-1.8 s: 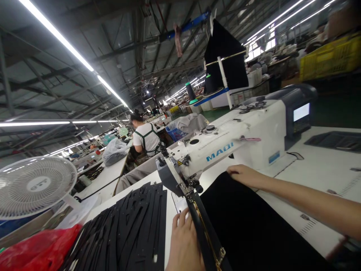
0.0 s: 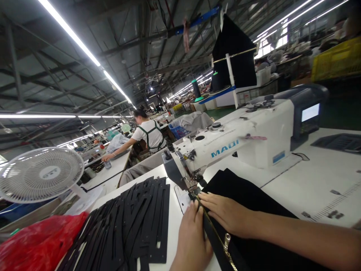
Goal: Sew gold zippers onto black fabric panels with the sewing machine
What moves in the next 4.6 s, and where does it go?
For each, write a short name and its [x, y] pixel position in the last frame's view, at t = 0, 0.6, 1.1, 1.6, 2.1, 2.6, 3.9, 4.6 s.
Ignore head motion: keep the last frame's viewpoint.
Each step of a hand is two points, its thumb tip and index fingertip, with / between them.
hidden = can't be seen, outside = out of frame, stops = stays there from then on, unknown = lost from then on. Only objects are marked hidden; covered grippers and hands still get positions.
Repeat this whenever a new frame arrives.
black fabric panel with gold zipper: [254, 211] [243, 200] [245, 213] [244, 208] [232, 193] [225, 185] [232, 184] [226, 183]
left hand: [205, 232]/[203, 208] [206, 230]/[203, 207] [203, 232]/[211, 219] [197, 226]/[210, 218] [194, 215]/[203, 208] [194, 217]/[202, 206] [195, 222]/[201, 207] [192, 217]/[201, 208]
right hand: [208, 213]/[195, 204] [205, 206]/[194, 202] unknown

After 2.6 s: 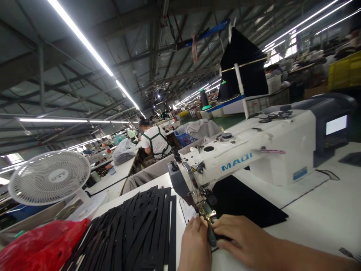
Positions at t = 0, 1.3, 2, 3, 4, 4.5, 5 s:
black fabric panel with gold zipper: [238, 202] [245, 201] [240, 200] [231, 199] [236, 191] [235, 196] [236, 194]
left hand: [202, 237]/[211, 224] [203, 244]/[210, 225] [200, 236]/[210, 227] [204, 236]/[213, 233] [200, 222]/[200, 220] [200, 232]/[210, 230] [200, 218]/[206, 220]
right hand: [218, 239]/[213, 240] [207, 204]/[207, 205] [219, 229]/[209, 231] [241, 189]/[245, 189] [207, 208]/[208, 214] [217, 225]/[208, 225] [205, 225]/[202, 221]

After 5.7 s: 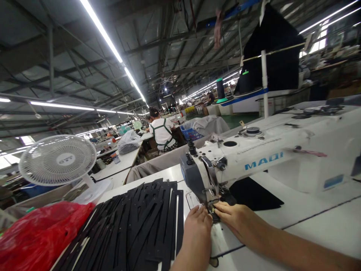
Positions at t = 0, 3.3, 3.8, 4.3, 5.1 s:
black fabric panel with gold zipper: [248, 195] [275, 219] [276, 234] [284, 250] outside
left hand: [209, 216]/[214, 216] [223, 262]/[224, 256] [279, 269]/[283, 256] [216, 235]/[217, 218] [211, 223]/[218, 217]

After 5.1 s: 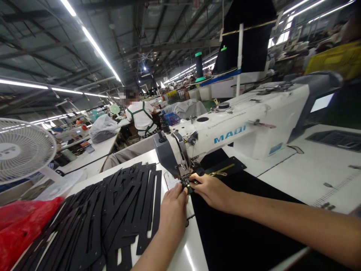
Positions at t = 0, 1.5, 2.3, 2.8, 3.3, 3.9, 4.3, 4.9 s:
black fabric panel with gold zipper: [245, 224] [242, 229] [242, 224] [238, 221] [233, 218] [234, 218] [232, 213] [260, 214]
left hand: [184, 195]/[190, 189] [180, 192]/[187, 191] [182, 190]/[187, 188] [181, 190]/[188, 188] [181, 189]/[186, 188] [182, 190]/[188, 188] [181, 190]/[188, 189] [196, 227]/[201, 217]
right hand: [195, 188]/[189, 191] [197, 189]/[187, 189] [197, 188]/[189, 188] [197, 187]/[190, 189] [196, 187]/[187, 188] [195, 187]/[188, 189] [194, 187]/[187, 182] [212, 225]/[202, 198]

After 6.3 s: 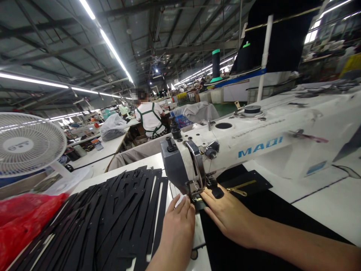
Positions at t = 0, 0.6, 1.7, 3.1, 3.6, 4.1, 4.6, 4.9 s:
black fabric panel with gold zipper: [259, 215] [261, 208] [261, 215] [259, 212] [255, 209] [258, 207] [259, 207] [261, 209]

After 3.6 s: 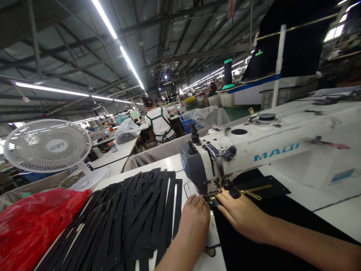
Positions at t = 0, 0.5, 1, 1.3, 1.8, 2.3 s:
black fabric panel with gold zipper: [274, 212] [277, 211] [278, 211] [280, 212] [282, 215] outside
left hand: [206, 208]/[210, 204] [203, 205]/[209, 204] [202, 205]/[210, 204] [202, 205]/[211, 204] [203, 204]/[211, 203] outside
right hand: [219, 204]/[210, 195] [219, 203]/[208, 193] [220, 202]/[208, 194] [220, 202]/[209, 193] [218, 202]/[208, 192] outside/[242, 249]

